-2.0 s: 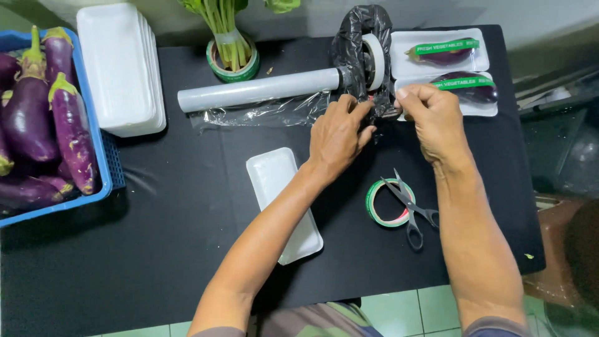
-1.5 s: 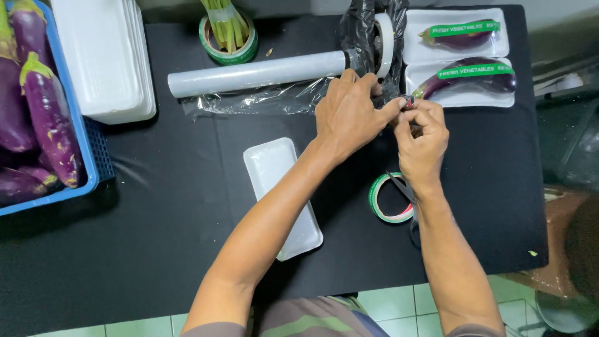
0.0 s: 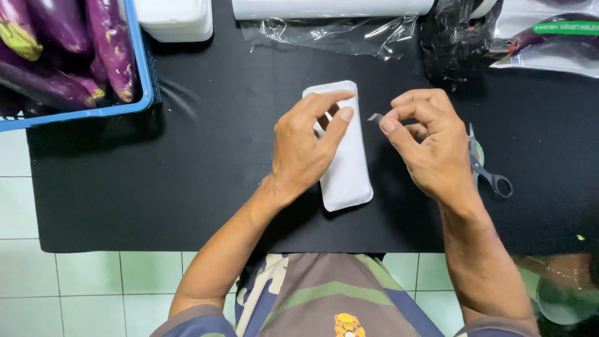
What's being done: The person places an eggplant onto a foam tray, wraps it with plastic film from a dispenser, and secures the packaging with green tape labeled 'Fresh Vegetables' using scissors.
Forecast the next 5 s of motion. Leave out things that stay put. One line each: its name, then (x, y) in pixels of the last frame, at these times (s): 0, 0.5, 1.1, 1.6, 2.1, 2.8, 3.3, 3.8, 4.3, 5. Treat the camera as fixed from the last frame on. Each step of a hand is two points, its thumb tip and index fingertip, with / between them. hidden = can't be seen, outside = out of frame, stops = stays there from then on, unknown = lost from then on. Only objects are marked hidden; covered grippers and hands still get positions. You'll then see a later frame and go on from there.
white foam tray with wrapped eggplant: (340, 146) (334, 144) (337, 145) (341, 137) (334, 131) (334, 131) (334, 131) (334, 131) (324, 135) (328, 135)
left hand: (348, 108)/(351, 97) (331, 182)/(304, 125) (328, 182)/(310, 138) (328, 143)/(312, 103) (471, 65)/(477, 37) (510, 46)/(475, 42) (454, 104)/(443, 107) (336, 131)/(334, 133) (259, 155)/(270, 139) (291, 179)/(291, 155)
right hand: (386, 118)/(388, 117) (337, 178)/(351, 185) (361, 158)/(364, 139) (412, 140)/(410, 128) (501, 24)/(500, 32) (498, 64)/(491, 73) (445, 113)/(441, 124) (343, 146)/(350, 115) (310, 185)/(309, 182) (304, 172)/(305, 146)

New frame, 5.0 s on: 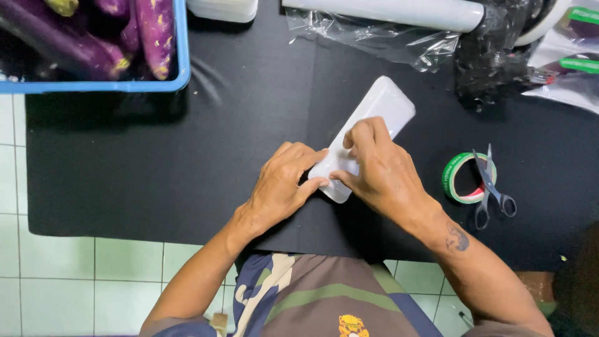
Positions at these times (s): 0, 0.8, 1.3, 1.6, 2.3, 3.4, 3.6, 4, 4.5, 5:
white foam tray with wrapped eggplant: (361, 139) (375, 135) (375, 135) (375, 135) (375, 135) (375, 135) (375, 135) (375, 135) (365, 141) (370, 135)
left hand: (325, 180)/(328, 156) (507, 94)/(522, 62) (555, 80)/(520, 66) (557, 78)/(520, 66) (560, 80)/(520, 67) (518, 131)/(501, 128) (486, 141)/(482, 145) (409, 156)/(406, 160) (344, 177)/(337, 133) (345, 193)/(345, 140)
right hand: (339, 174)/(348, 148) (547, 58)/(542, 64) (538, 91)/(530, 103) (537, 88)/(528, 100) (538, 93)/(535, 101) (513, 142)/(491, 153) (465, 152)/(464, 156) (411, 165)/(419, 127) (363, 197)/(364, 197) (355, 183)/(366, 171)

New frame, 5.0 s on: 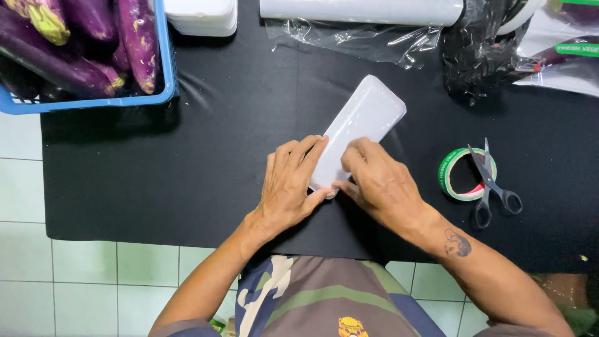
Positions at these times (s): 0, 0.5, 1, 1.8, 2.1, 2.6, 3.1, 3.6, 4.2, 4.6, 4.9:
white foam tray with wrapped eggplant: (358, 135) (353, 135) (354, 118) (334, 132) (335, 142) stops
roll of clear plastic film: (361, 8) (361, 8) (361, 8) (361, 8) (361, 8) (361, 8) (361, 8) (361, 8) (361, 11) (361, 22) (362, 7)
left hand: (332, 192)/(326, 140) (329, 184)/(317, 158) (321, 150)/(309, 80) (360, 210)/(351, 190) (351, 171)/(345, 159) (274, 54)/(267, 49) (265, 57)/(267, 56) (263, 55)/(264, 56) (257, 60)/(255, 67) (255, 57)/(254, 68) (257, 58)/(255, 59)
right hand: (342, 183)/(351, 170) (408, 96)/(402, 98) (420, 134)/(422, 122) (354, 186)/(381, 126) (388, 144)/(396, 107) (418, 70)/(420, 68) (423, 73)/(431, 64) (427, 66)/(428, 74) (428, 79)/(430, 86) (424, 78)/(426, 78) (420, 75)/(427, 71)

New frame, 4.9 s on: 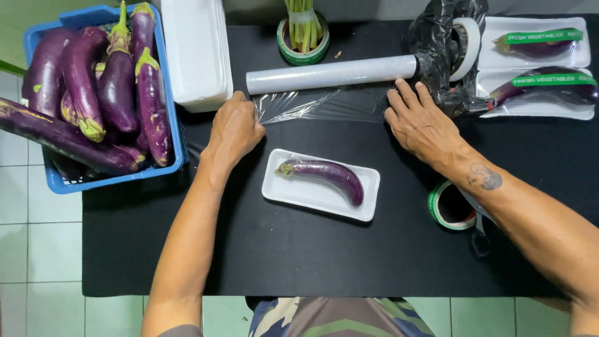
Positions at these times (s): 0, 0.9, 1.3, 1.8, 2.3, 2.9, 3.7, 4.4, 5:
white foam tray with wrapped eggplant: (320, 184) (320, 184) (320, 184) (320, 184) (320, 184) (320, 184) (326, 186) (328, 189) (334, 192)
black-handled scissors: (479, 212) (479, 212) (479, 212) (479, 212) (479, 212) (479, 212) (479, 212) (509, 209) (504, 206)
left hand: (250, 123)/(249, 123) (284, 117)/(285, 111) (290, 122)/(288, 110) (286, 119)/(287, 108) (287, 124)/(287, 107) (287, 130)/(287, 101) (325, 174)/(321, 139) (314, 220)/(313, 167) (321, 223)/(318, 170)
right hand: (391, 119)/(397, 114) (393, 123)/(400, 116) (353, 128)/(351, 124) (322, 117)/(330, 121) (326, 125)/(334, 129) (369, 140)/(367, 117) (527, 205)/(519, 196) (485, 223)/(515, 210) (439, 224)/(446, 220)

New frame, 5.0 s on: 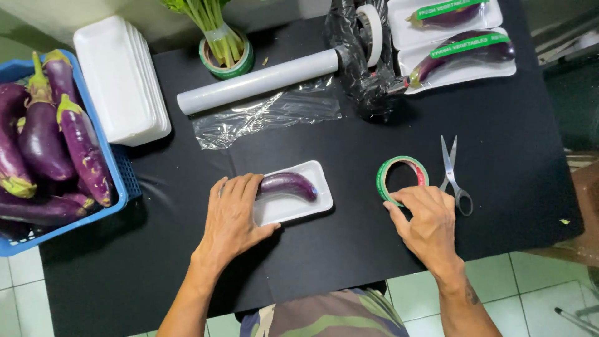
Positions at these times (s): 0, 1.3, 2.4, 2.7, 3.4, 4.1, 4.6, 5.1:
white foam tray with wrapped eggplant: (283, 195) (261, 197) stops
green Fresh Vegetables tape roll: (402, 181) (260, 114) (239, 114) (248, 123) (256, 124) (251, 123) (246, 124) (244, 125)
left hand: (275, 227)/(261, 177) (266, 146)/(237, 62) (235, 145)/(217, 60) (257, 163)/(234, 77) (261, 161)/(255, 88) (262, 154)/(246, 86) (249, 156)/(242, 88) (246, 157)/(236, 87)
right hand: (385, 205)/(391, 200) (283, 144)/(274, 126) (249, 158)/(243, 152) (276, 144)/(279, 123) (262, 149)/(273, 130) (260, 149)/(269, 146) (255, 151)/(264, 131) (256, 154)/(265, 140)

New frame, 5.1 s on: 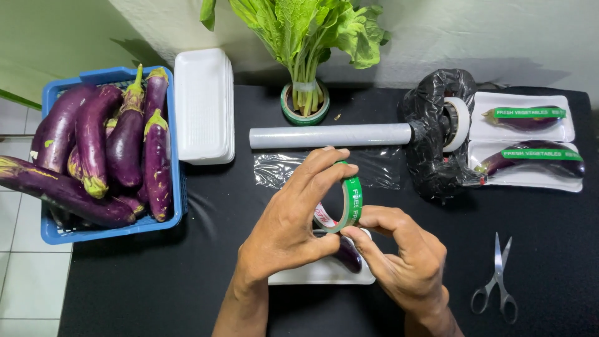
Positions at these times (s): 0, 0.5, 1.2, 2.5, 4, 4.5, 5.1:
green Fresh Vegetables tape roll: (338, 198) (339, 199) (338, 199) (354, 244) (361, 313) (376, 327) (377, 312)
left hand: (333, 230)/(353, 171) (338, 231)/(355, 173) (334, 231)/(352, 172) (358, 284)/(368, 211) outside/(375, 258) outside/(385, 269) (386, 320)/(373, 257)
right hand: (346, 232)/(360, 222) (346, 237)/(376, 206) (351, 234)/(371, 203) (396, 239)/(397, 248) (414, 235)/(456, 214) (443, 239)/(487, 229) (439, 261)/(484, 252)

